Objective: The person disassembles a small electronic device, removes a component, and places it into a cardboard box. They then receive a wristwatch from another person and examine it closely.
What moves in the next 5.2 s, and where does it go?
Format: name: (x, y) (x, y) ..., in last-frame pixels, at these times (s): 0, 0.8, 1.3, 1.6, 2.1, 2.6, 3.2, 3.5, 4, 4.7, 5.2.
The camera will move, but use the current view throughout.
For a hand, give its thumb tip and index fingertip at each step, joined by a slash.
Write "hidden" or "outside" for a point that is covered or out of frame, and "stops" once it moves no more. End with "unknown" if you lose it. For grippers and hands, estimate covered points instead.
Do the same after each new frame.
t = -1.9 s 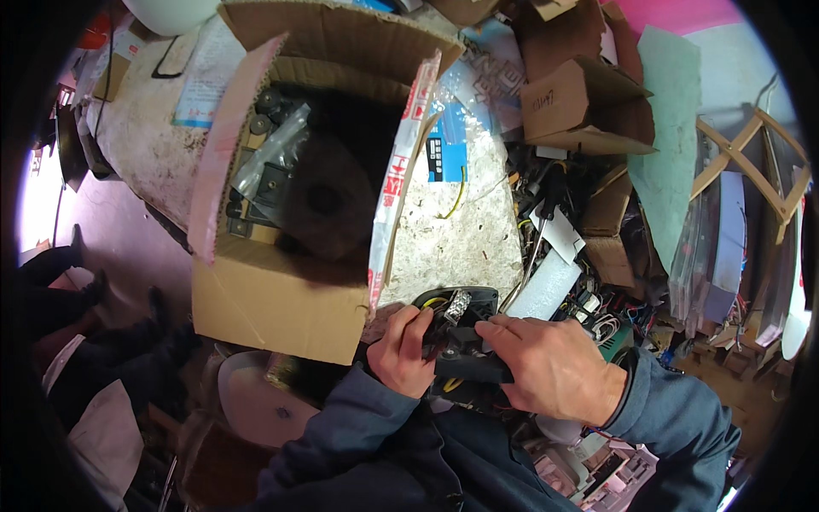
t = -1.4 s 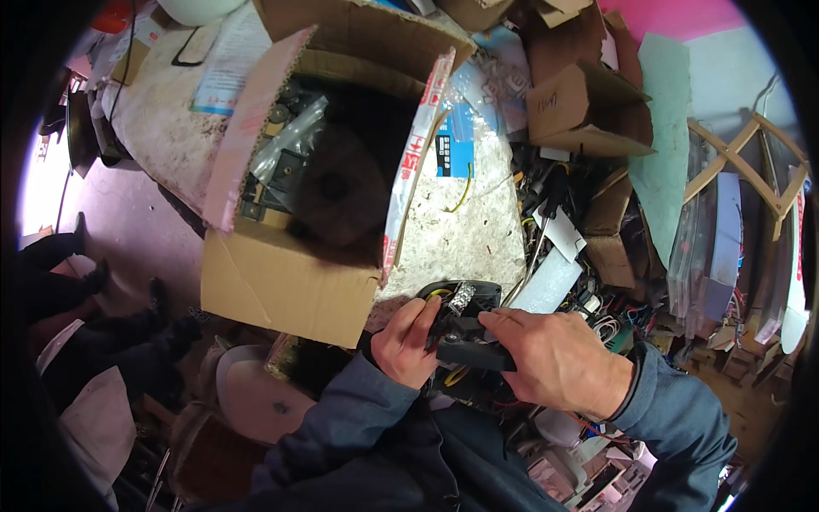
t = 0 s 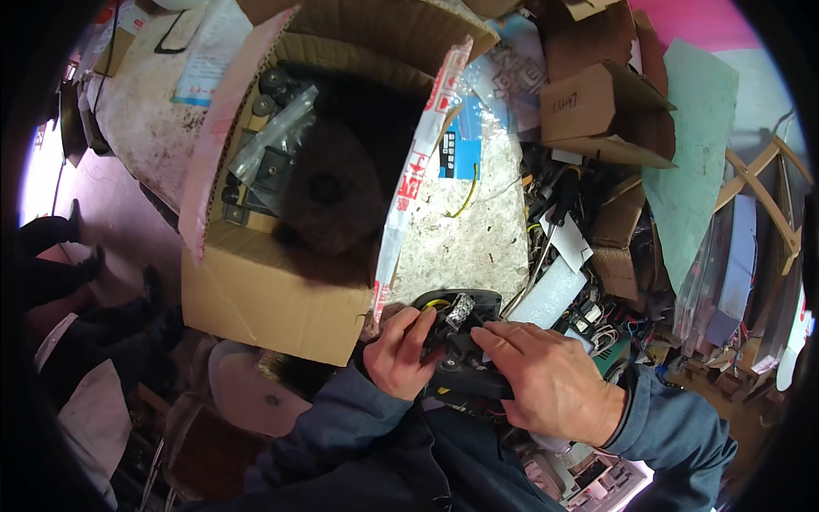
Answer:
silver metal wristwatch: (453, 320) (455, 320) (457, 320) (454, 326) (455, 326) (451, 299) (421, 319) stops
black lever watch press: (471, 361) (472, 359) (472, 363) (471, 365) (474, 362) (470, 355) (470, 336) stops
left hand: (438, 344)/(434, 311) (439, 341)/(438, 308) (437, 346)/(435, 312) (434, 349)/(433, 314) (433, 347)/(435, 313) (432, 330)/(430, 305) (441, 314)/(432, 293) (441, 312)/(432, 291) (442, 313)/(429, 291) stops
right hand: (508, 392)/(486, 330) (513, 393)/(491, 330) (512, 397)/(482, 331) (508, 405)/(466, 331) (503, 388)/(466, 335) (501, 371)/(468, 338) (491, 361)/(451, 317) (494, 366)/(450, 317) (492, 368)/(451, 316) (496, 371)/(451, 319) (499, 370)/(450, 319)

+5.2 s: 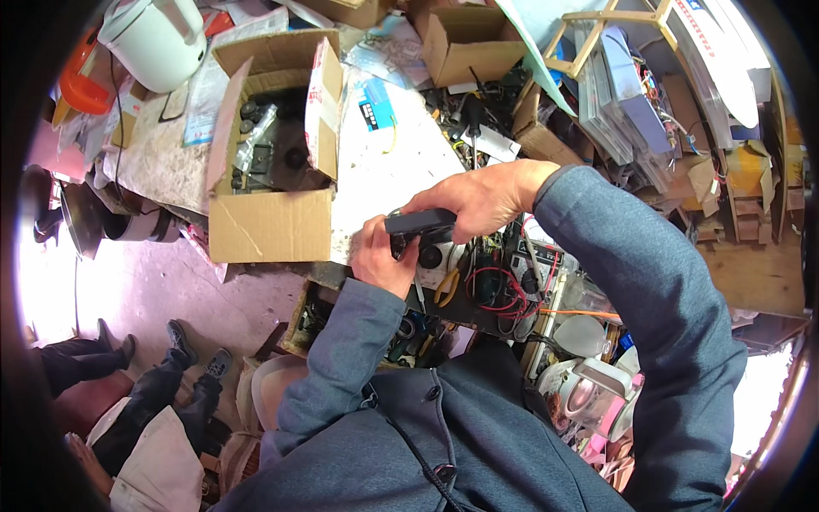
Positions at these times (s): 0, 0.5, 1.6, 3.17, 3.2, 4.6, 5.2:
silver metal wristwatch: (399, 244) (397, 246) (414, 220) hidden hidden hidden (399, 227)
black lever watch press: (427, 225) (428, 227) (427, 237) (460, 232) (460, 233) (443, 218) (433, 214)
left hand: (413, 239)/(392, 220) (413, 239)/(390, 219) (410, 252)/(397, 227) (451, 246)/(430, 230) (451, 247)/(430, 231) (394, 245)/(373, 191) (409, 235)/(394, 213)
right hand: (459, 241)/(408, 219) (459, 233)/(408, 218) (461, 247)/(416, 226) (474, 248)/(444, 198) (474, 250)/(444, 198) (480, 243)/(455, 193) (466, 229)/(457, 192)

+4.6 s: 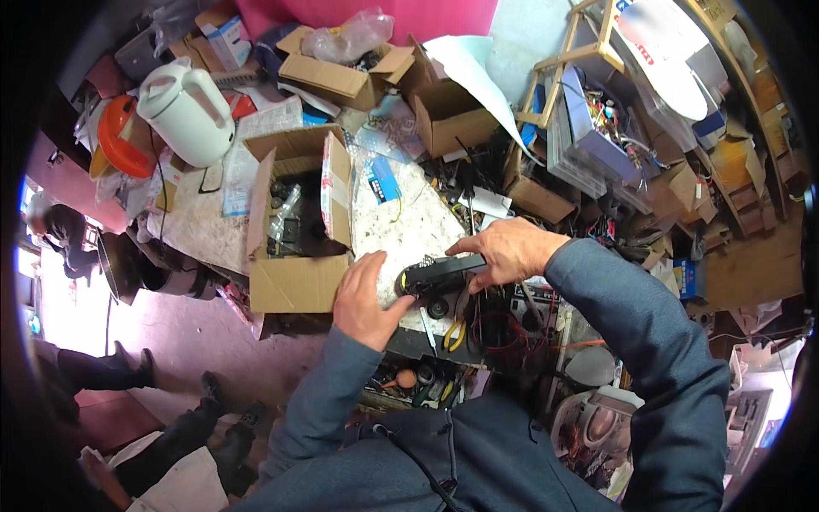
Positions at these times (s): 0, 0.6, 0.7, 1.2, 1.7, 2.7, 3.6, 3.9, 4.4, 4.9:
silver metal wristwatch: hidden (412, 284) (410, 286) (406, 282) (405, 286) (398, 284) (393, 287) (393, 289) (398, 298) (409, 281)
left hand: (404, 298)/(382, 255) (421, 291)/(407, 273) (421, 292)/(408, 271) (416, 291)/(405, 271) (416, 293)/(405, 269) (416, 287)/(401, 264) (418, 287)/(399, 277) (419, 288)/(399, 278) (420, 295)/(401, 275) (444, 290)/(440, 263)
right hand: (475, 290)/(452, 250) (464, 280)/(455, 249) (463, 280)/(454, 249) (462, 281)/(448, 241) (464, 271)/(453, 252) (461, 274)/(450, 253) (458, 283)/(443, 256) (460, 273)/(449, 258) (462, 279)/(442, 261) (467, 296)/(453, 265)

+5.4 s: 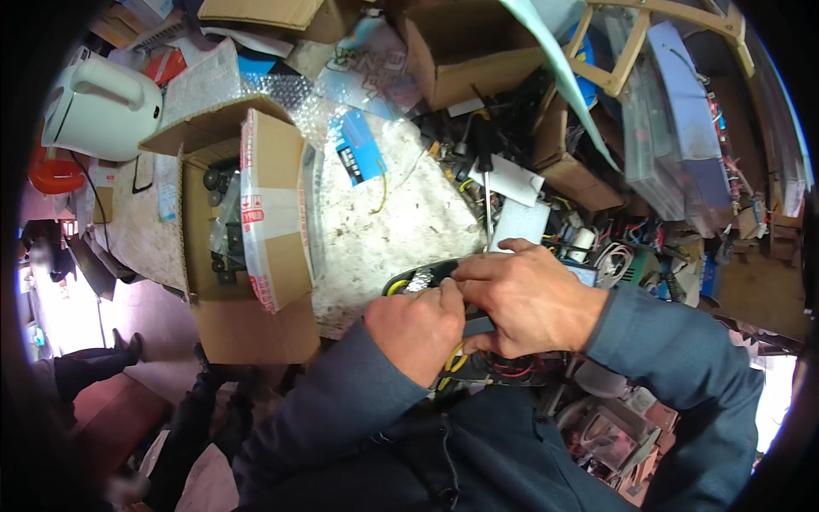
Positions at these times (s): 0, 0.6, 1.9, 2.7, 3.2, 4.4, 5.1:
silver metal wristwatch: (418, 283) hidden (387, 278) (358, 285) (363, 381) (370, 398) (353, 402)
black lever watch press: (473, 320) (452, 287) (421, 286) (412, 300) (430, 300) stops
left hand: (437, 320)/(436, 306) (445, 308)/(436, 283) (400, 294)/(383, 274) (368, 308)/(350, 282) (377, 412)/(348, 390) (371, 437)/(353, 433) (330, 420)/(335, 408)
right hand: (477, 354)/(462, 297) (468, 340)/(465, 291) (441, 320)/(459, 299) (438, 333)/(432, 303) (378, 398)/(369, 389) (388, 404)/(363, 397) (376, 416)/(356, 408)

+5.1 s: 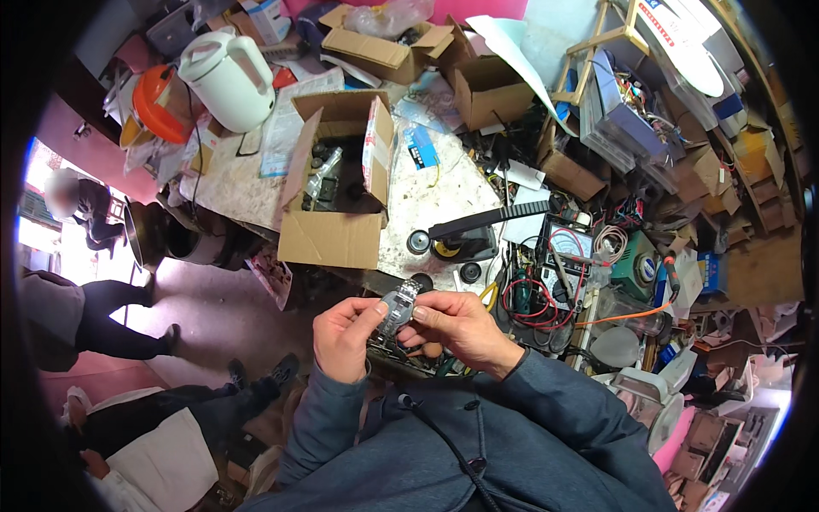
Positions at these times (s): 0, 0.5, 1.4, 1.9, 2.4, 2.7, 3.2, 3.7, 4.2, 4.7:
silver metal wristwatch: (397, 310) (400, 306) (401, 319) (399, 301) (396, 297) (397, 298) (400, 300) (381, 295) (388, 286) (394, 284)
left hand: (378, 307)/(383, 303) (390, 315)/(383, 304) (396, 328)/(393, 315) (407, 323)/(386, 291) (396, 312)/(401, 297) (396, 314)/(402, 301) (402, 317)/(402, 301) (386, 298)/(380, 281) (393, 290)/(385, 271) (399, 287)/(392, 271)
right hand: (417, 309)/(400, 308) (426, 303)/(413, 297) (416, 317)/(407, 301) (418, 316)/(415, 308) (414, 317)/(412, 308) (414, 320)/(413, 314) (415, 319)/(417, 317) (432, 289)/(425, 264) (407, 261)/(408, 240) (426, 274)/(431, 257)

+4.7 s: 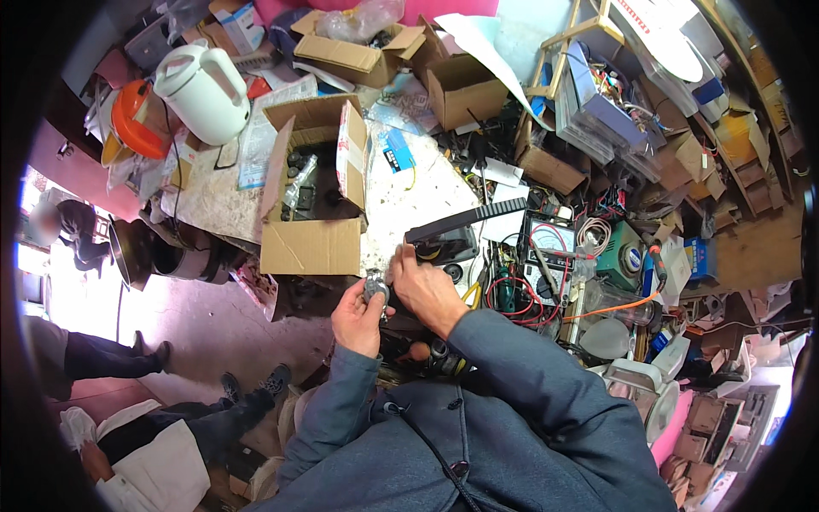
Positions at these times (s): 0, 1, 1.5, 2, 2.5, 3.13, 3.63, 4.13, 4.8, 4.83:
silver metal wristwatch: (375, 291) (398, 233) (405, 243) (412, 253) (417, 255) hidden hidden hidden (421, 251) (420, 252)
left hand: (380, 293)/(373, 277) (403, 244)/(394, 225) (413, 248)/(408, 234) (422, 260)/(411, 247) (427, 256)/(414, 247) (441, 253)/(418, 235) (436, 251)/(415, 229) (436, 253)/(417, 231) (437, 253)/(420, 238) (436, 253)/(419, 239)
right hand: (406, 278)/(410, 261) (450, 284)/(447, 260) (429, 279)/(435, 246) (434, 287)/(440, 249) (457, 232)/(460, 224) (436, 224)/(426, 219) (429, 218)/(424, 213) (433, 227)/(423, 220) (402, 222)/(417, 214) (406, 226)/(421, 212)

